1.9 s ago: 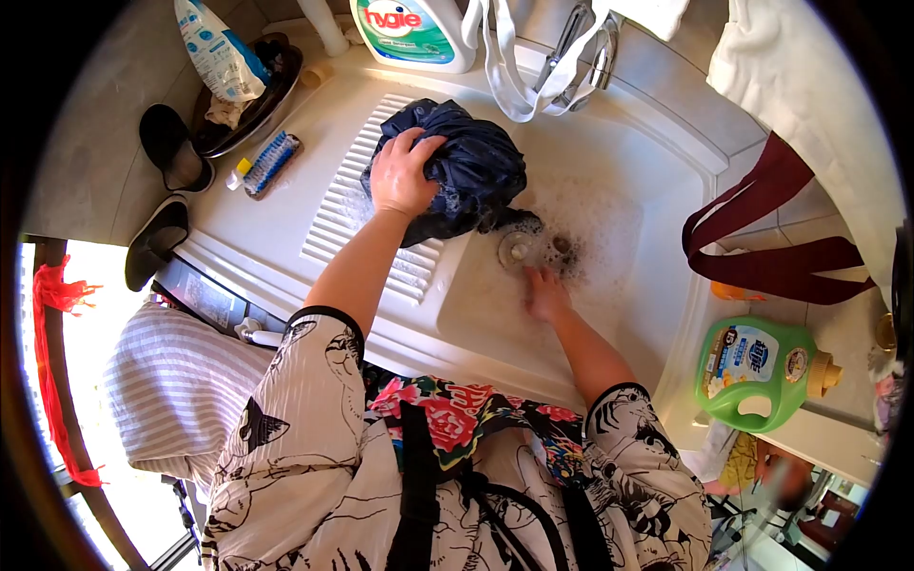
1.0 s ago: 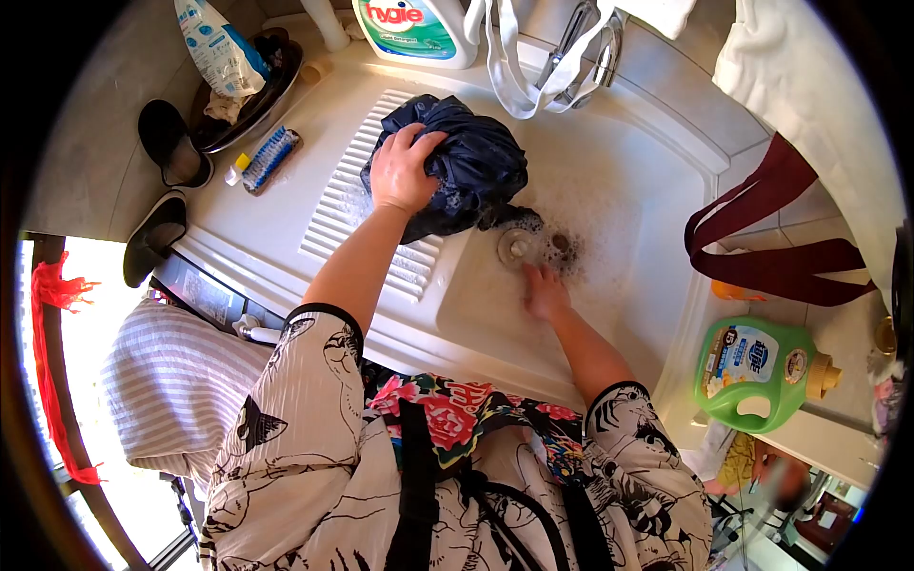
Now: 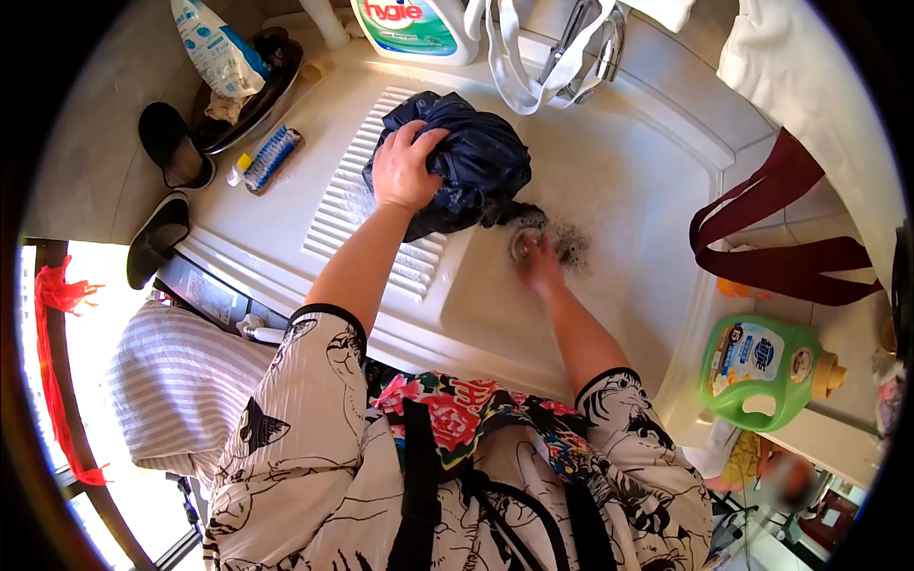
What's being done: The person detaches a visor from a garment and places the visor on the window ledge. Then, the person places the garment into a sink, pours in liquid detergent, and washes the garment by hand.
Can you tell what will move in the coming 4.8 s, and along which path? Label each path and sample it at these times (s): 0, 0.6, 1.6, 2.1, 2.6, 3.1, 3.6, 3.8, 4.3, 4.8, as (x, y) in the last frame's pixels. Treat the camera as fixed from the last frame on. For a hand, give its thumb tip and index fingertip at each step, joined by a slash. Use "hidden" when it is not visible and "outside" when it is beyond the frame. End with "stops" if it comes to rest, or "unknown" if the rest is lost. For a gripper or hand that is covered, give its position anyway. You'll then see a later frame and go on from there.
right hand: (518, 266)/(525, 236) (555, 199)/(556, 183) (591, 113)/(584, 93) (538, 158)/(530, 158) (586, 154)/(576, 153) (564, 170)/(552, 163) (629, 219)/(620, 218) (560, 184)/(546, 183) (559, 316)/(570, 321) (559, 166)/(544, 168)

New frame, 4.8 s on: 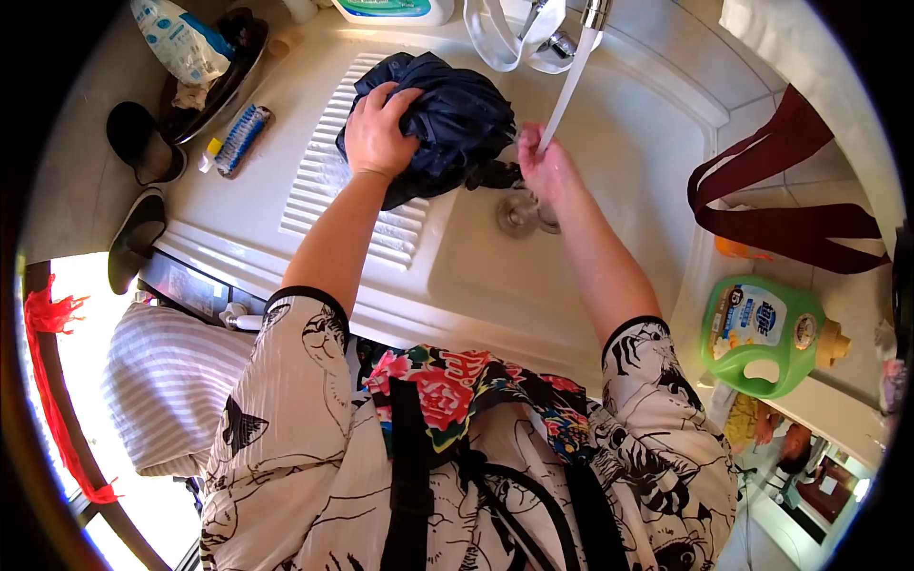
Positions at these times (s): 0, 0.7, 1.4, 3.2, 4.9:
right hand: (545, 123)/(529, 125) (550, 164)/(542, 166) (640, 167)/(630, 171) (544, 190)/(539, 207) (530, 145)/(518, 151)

